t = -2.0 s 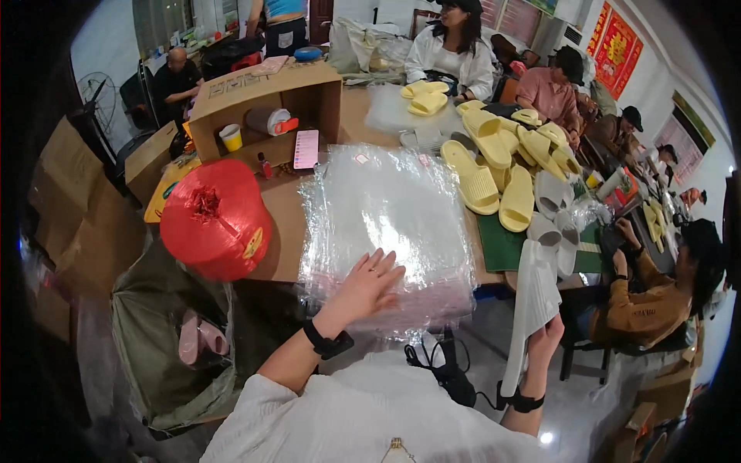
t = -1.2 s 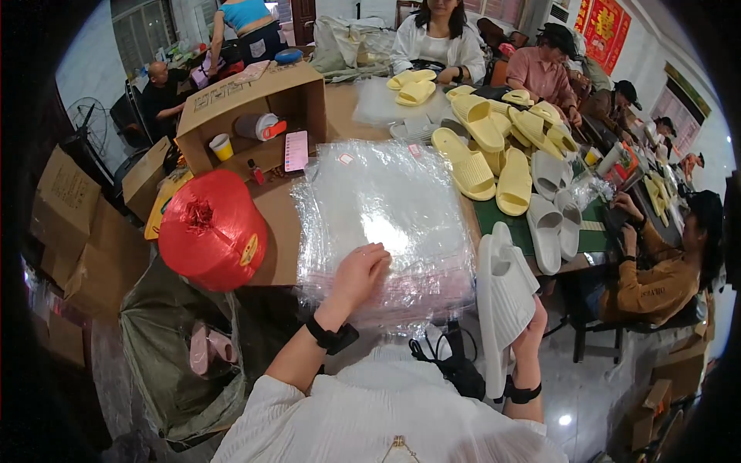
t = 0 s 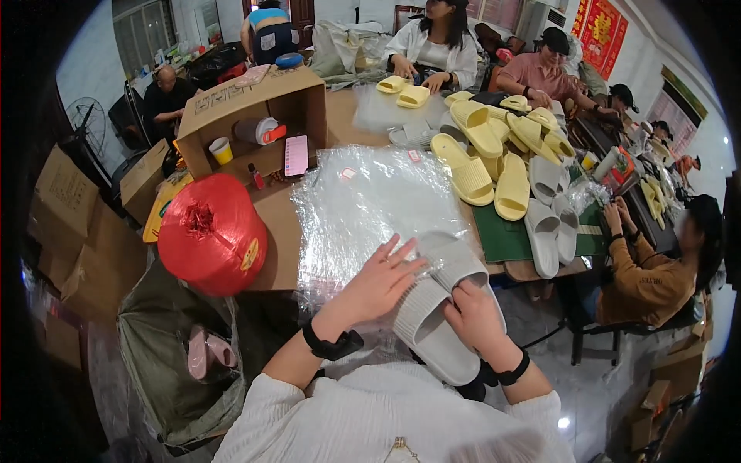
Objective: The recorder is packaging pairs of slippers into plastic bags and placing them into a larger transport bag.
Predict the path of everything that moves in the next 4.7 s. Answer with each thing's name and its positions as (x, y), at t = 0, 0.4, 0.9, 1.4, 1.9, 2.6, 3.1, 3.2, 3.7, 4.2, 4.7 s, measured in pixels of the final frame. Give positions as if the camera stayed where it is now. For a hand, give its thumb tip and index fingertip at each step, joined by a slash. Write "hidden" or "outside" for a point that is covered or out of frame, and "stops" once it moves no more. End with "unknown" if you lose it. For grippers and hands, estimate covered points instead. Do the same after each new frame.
pair of light grey slippers: (446, 303) (398, 270) (388, 238) (389, 241) (394, 242) (411, 231) (192, 238) (180, 283) (227, 365) stops
clear plastic bag: (382, 231) (384, 233) (385, 238) (390, 241) (391, 239) (411, 236) (206, 240) (193, 273) (221, 361) stops
left hand: (409, 280)/(422, 261) (418, 286)/(433, 258) (416, 338)/(442, 315) (347, 265)/(343, 280) (376, 286)/(357, 275) (401, 304)/(396, 274) (233, 273)/(229, 259) (207, 286)/(201, 273) (363, 271)/(356, 249) (394, 281)/(388, 254) unknown
right hand: (447, 305)/(454, 301) (412, 292)/(411, 279) (396, 237)/(400, 224) (508, 313)/(495, 311) (421, 287)/(447, 253) (426, 283)/(427, 275) (461, 259)/(451, 253) (466, 257)/(456, 249) (481, 267)/(479, 263) (529, 250)/(554, 242) (540, 237)/(557, 239)

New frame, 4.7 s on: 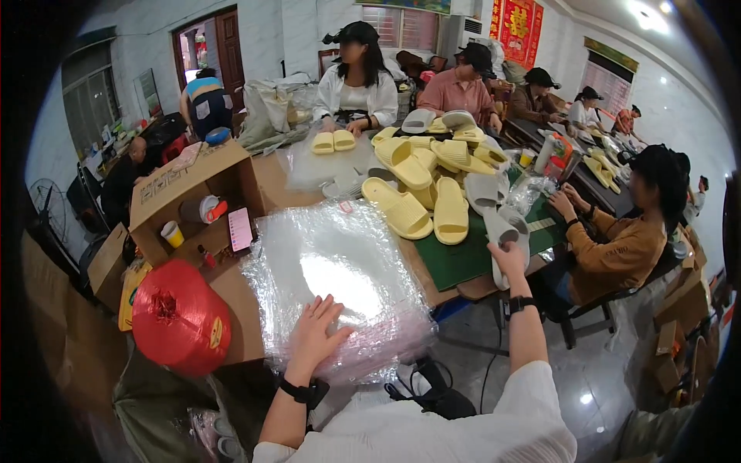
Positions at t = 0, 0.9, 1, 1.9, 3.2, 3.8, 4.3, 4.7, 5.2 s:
pair of light grey slippers: (507, 241) (339, 253) (335, 269) (363, 272) (465, 313) (460, 315) (437, 321) (418, 342) (380, 304)
right hand: (490, 249)/(509, 244) (343, 298)/(352, 259) (333, 310)/(340, 277) (355, 269)/(366, 263) (472, 319)/(473, 306) (466, 321)/(467, 308) (446, 331)/(447, 310) (419, 348)/(427, 339) (383, 309)/(392, 304)

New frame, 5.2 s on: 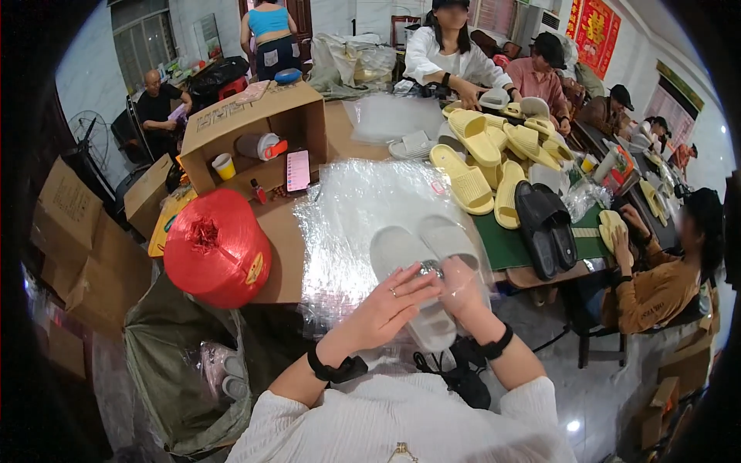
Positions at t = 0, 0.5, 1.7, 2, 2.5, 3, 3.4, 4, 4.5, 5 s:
pair of light grey slippers: (425, 272) (403, 245) (416, 240) (419, 231) (214, 255) (226, 366) stops
clear plastic bag: (394, 245) (396, 251) (416, 251) (418, 242) (224, 255) (226, 364) stops
pair of black slippers: (546, 228) (546, 228) (546, 228) (546, 228) (546, 228) (546, 228) (546, 228) (541, 226) (536, 229) (408, 245)
left hand: (415, 309)/(437, 289) (356, 303)/(368, 283) (391, 292)/(389, 268) (409, 309)/(395, 275) (272, 286)/(249, 283) (372, 275)/(366, 257) (394, 290)/(390, 265) (393, 300)/(383, 270) (398, 295)/(389, 266) (396, 297)/(382, 276)
right hand: (434, 276)/(443, 273) (419, 302)/(420, 274) (443, 290)/(466, 264) (439, 288)/(450, 270) (476, 278)/(475, 269) (536, 269)/(535, 265) (569, 237)/(574, 235) (543, 221)/(550, 218) (547, 215)/(549, 208) (406, 241)/(419, 238)

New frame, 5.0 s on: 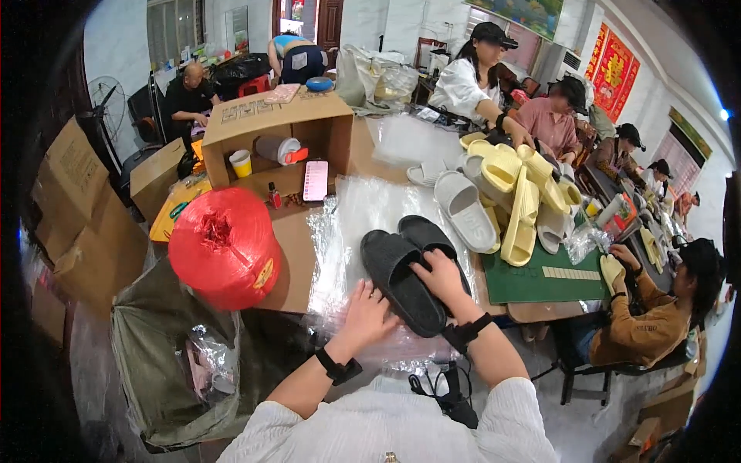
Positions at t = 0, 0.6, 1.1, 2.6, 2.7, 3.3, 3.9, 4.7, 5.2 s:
pair of black slippers: (415, 270) (486, 300) (445, 352) (392, 274) (389, 275) (396, 274) (398, 280) (186, 276) (191, 363)
clear plastic bag: (391, 264) (389, 269) (390, 270) (396, 274) (395, 276) (397, 277) (400, 283) (180, 266) (192, 364)
left hand: (398, 319)/(386, 297) (392, 310)/(395, 291) (405, 289)/(404, 286) (359, 309)/(352, 315) (365, 312)/(356, 316) (367, 319)/(360, 309) (376, 326)/(386, 313) (233, 295)/(225, 283) (322, 286)/(317, 274)
right hand: (414, 266)/(426, 264) (497, 301)/(499, 292) (464, 350)/(468, 340) (441, 341)/(442, 326) (425, 332)/(430, 314) (439, 307)/(448, 298) (443, 316)/(457, 292) (462, 312)/(459, 295) (506, 306)/(506, 297)

